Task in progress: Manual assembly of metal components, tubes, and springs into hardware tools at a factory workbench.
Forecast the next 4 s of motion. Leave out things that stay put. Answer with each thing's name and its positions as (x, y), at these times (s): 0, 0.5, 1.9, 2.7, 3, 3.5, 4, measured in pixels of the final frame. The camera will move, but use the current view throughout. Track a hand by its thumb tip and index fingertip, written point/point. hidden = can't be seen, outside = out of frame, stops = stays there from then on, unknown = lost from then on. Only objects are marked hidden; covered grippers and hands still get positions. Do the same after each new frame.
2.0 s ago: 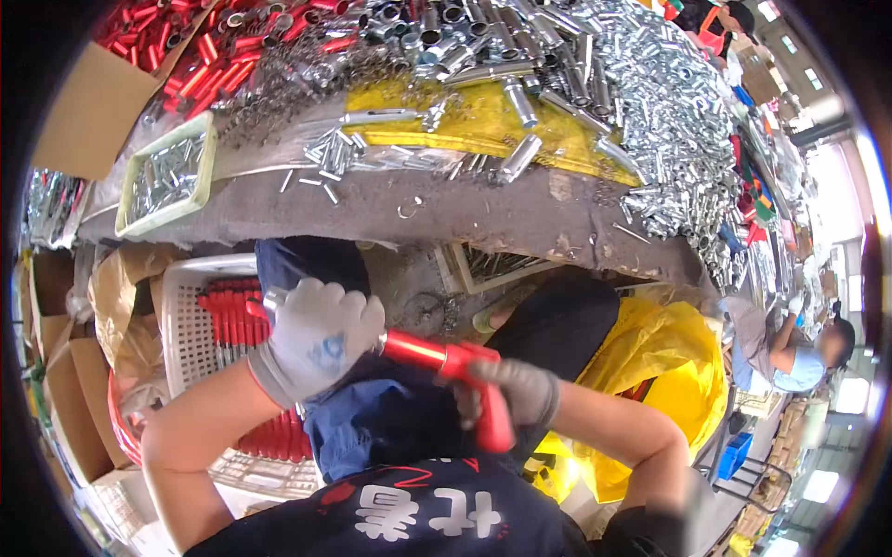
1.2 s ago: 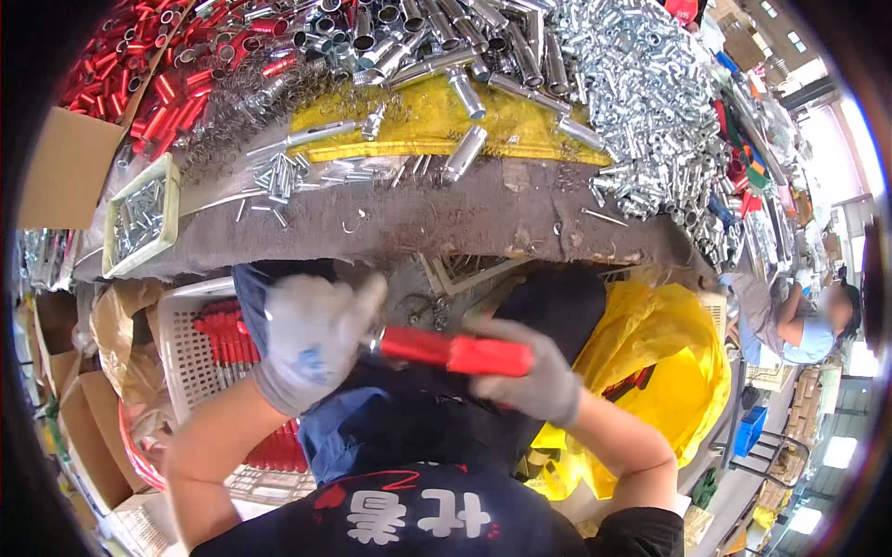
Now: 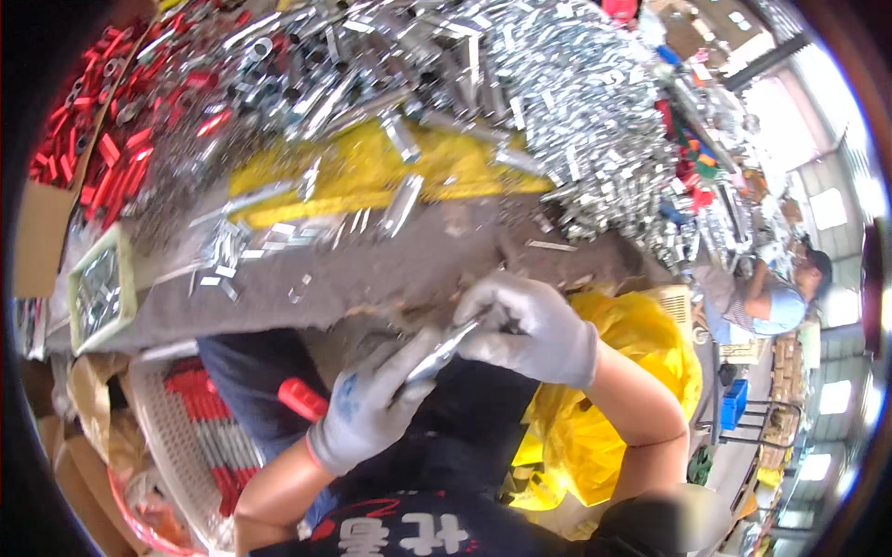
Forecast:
red-handled tool with chrome barrel: (411, 369) (368, 395) (355, 470) (360, 464) (358, 466) (268, 477) (307, 428)
small steel nozzle: (467, 329) (415, 354) (387, 442) hidden hidden hidden (210, 384)
ribbed steel collar: hidden hidden (375, 458) (385, 451) (384, 455) (380, 429) (220, 387)
left hand: (429, 384)/(424, 329) (395, 422)/(382, 351) (370, 482)/(369, 439) (369, 476)/(370, 434) (371, 480)/(375, 440) (363, 455)/(356, 407) (205, 360)/(223, 351)
right hand: (473, 340)/(468, 308) (624, 106)/(627, 97) (389, 458)/(363, 424) (404, 454)/(386, 426) (398, 461)/(384, 437) (376, 426)/(381, 418) (400, 467)/(368, 434)

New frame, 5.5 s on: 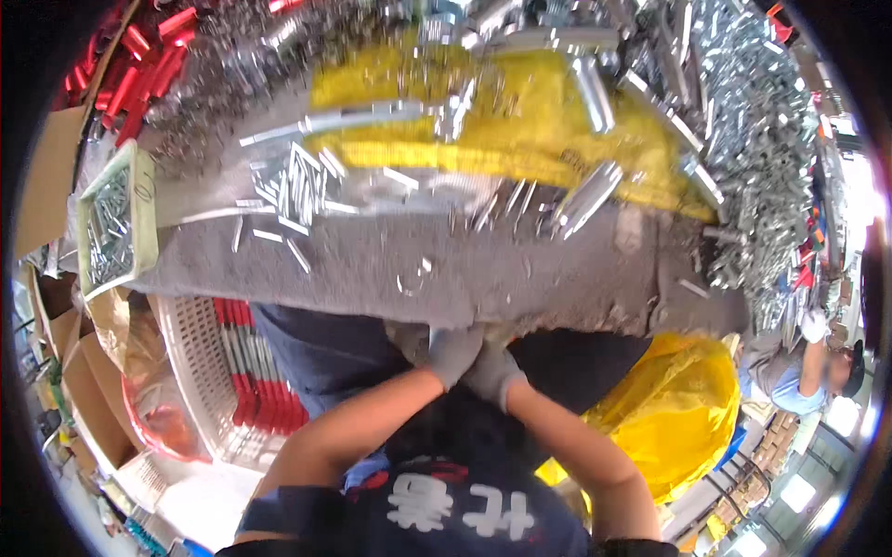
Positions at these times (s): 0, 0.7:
left hand: (480, 317)/(478, 299) (407, 344)/(430, 329)
right hand: (451, 353)/(452, 333) (651, 333)/(655, 321)

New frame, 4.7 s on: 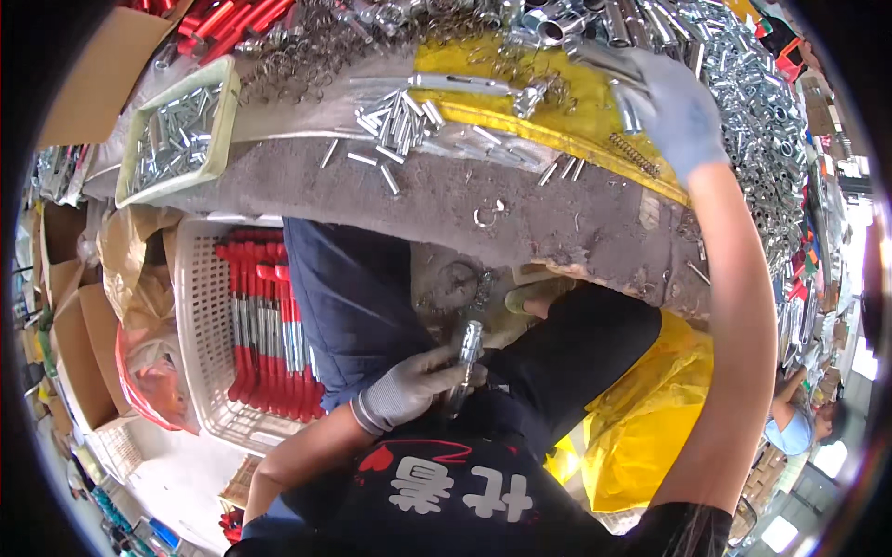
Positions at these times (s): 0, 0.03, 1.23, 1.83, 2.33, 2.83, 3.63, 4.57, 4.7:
long chrome outer tube: (609, 63) (631, 76) (463, 371) (469, 394) (462, 398) (452, 363) (493, 409) (497, 335) (483, 344)
red metal sleeve: hidden hidden hidden hidden hidden hidden (470, 352) (524, 270) (509, 277)
long coil spring: (634, 155) (634, 155) (634, 155) (634, 155) (634, 155) (634, 155) (634, 155) (650, 168) (653, 171)
left hand: (466, 373)/(479, 356) (465, 374)/(478, 359) (469, 344)/(479, 327) (470, 365)/(477, 360) (465, 370)/(479, 364) (454, 359)/(463, 336) (492, 414)/(504, 409) (536, 336)/(521, 301) (526, 338)/(519, 311)
right hand: (627, 85)/(630, 54) (640, 98)/(645, 66) (494, 360)/(507, 341) (491, 375)/(492, 363) (473, 413)/(465, 407) outside (467, 366)/(457, 335) (647, 160)/(654, 135) (657, 204)/(663, 179)

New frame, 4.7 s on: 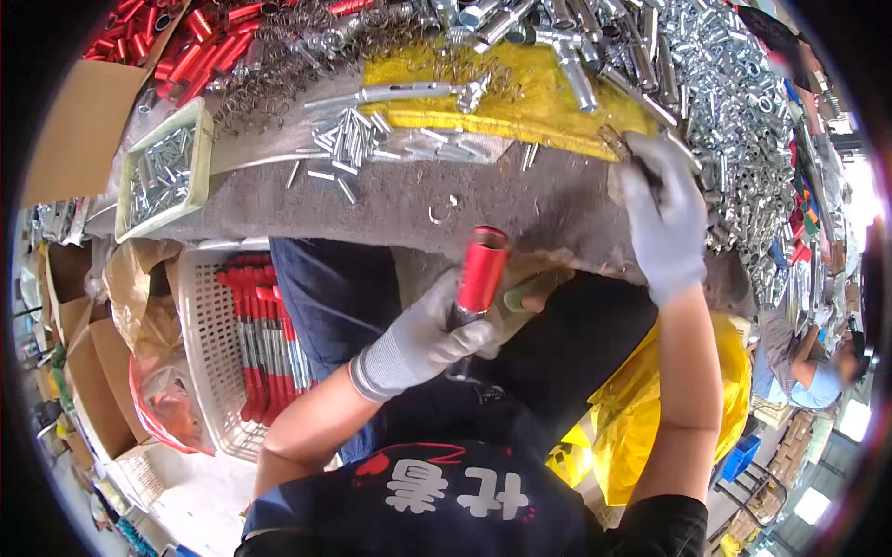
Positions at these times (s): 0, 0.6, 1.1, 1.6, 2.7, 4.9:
long chrome outer tube: (461, 338) hidden hidden (431, 390) (384, 415) (284, 333)
red metal sleeve: (481, 270) (500, 377) (440, 383) (469, 387) (425, 416) (416, 353)
long coil spring: (616, 143) (515, 374) (430, 383) (513, 382) hidden hidden
red pistol-grip handle: hidden hidden hidden (659, 426) (500, 417) (496, 398)
left hand: (501, 328)/(497, 303) (503, 383)/(505, 369) (468, 388)/(469, 374) (451, 399)/(445, 377) (400, 435)/(384, 410) (357, 337)/(363, 325)
right hand: (625, 177)/(627, 150) (645, 398)/(632, 395) (638, 355)/(633, 349) (643, 440)/(665, 401) (498, 418)/(473, 397) (492, 364)/(462, 379)

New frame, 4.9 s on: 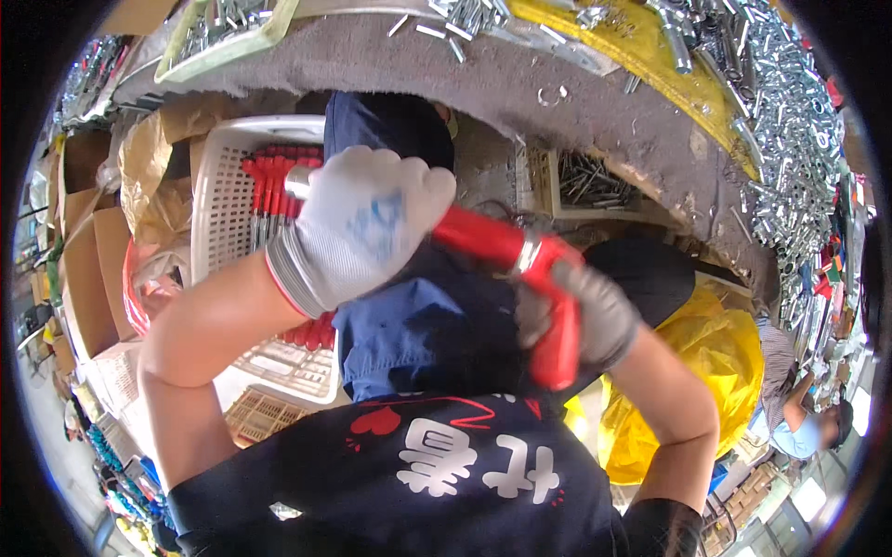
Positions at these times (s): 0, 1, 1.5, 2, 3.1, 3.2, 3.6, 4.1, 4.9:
long chrome outer tube: (328, 188) (428, 302) (432, 254) (439, 182) (635, 210) (636, 219) (645, 233) (559, 231) (478, 306)
red metal sleeve: (481, 237) (493, 307) (494, 280) (529, 240) hidden hidden hidden hidden hidden
red pistol-grip handle: (557, 306) (603, 318) (574, 318) (588, 302) (544, 299) (537, 279) (503, 199) (404, 239) (301, 289)
small steel nozzle: hidden hidden hidden hidden hidden (765, 175) (709, 219) (601, 209) (550, 298)
left hand: (414, 209)/(426, 194) (441, 311)/(452, 273) (437, 258)/(456, 223) (478, 224)/(482, 212) (649, 240)/(634, 211) (650, 251)/(629, 210) (634, 263)/(656, 191) (563, 266)/(569, 185) (470, 334)/(498, 274)
right hand: (568, 261)/(518, 283) (586, 342)/(581, 309) (566, 337)/(546, 305) (578, 303)/(570, 279) (772, 168)/(780, 176) (773, 169)/(770, 163) (699, 228)/(696, 204) (802, 118)/(810, 136) (536, 322)/(545, 268)

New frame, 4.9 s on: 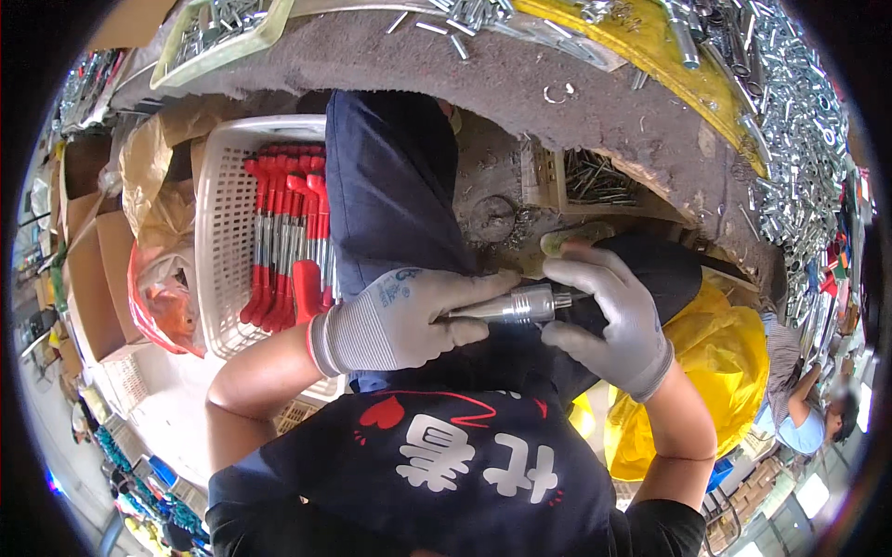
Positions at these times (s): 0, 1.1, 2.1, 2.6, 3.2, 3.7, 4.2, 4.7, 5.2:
long chrome outer tube: (488, 308) (488, 323) (430, 210) hidden hidden hidden hidden (278, 273) hidden
red metal sleeve: hidden hidden (493, 275) (551, 274) hidden hidden hidden (259, 211) hidden
red pistol-grip handle: (308, 290) (322, 273) (547, 331) (574, 295) (533, 243) (541, 242) (550, 242) (243, 184) hidden
small steel nozzle: (562, 301) (562, 327) (362, 144) hidden hidden hidden hidden (290, 305) hidden
ribbed steel collar: (532, 304) (531, 324) (380, 161) hidden hidden hidden hidden (286, 294) hidden
left hand: (480, 336)/(509, 275) (488, 340)/(517, 294) (369, 117)/(391, 118) (533, 222)/(549, 229) (516, 211)/(525, 214) (533, 244)/(532, 230) (549, 218)/(551, 208) (260, 203)/(266, 200) (308, 206)/(302, 205)
right hand: (547, 325)/(558, 271) (537, 341)/(536, 301) (537, 330)/(537, 284) (561, 300)/(573, 283) (522, 259)/(531, 231) (500, 270)/(506, 253) (535, 251)/(534, 238) (560, 74)/(566, 25) (550, 11)/outside

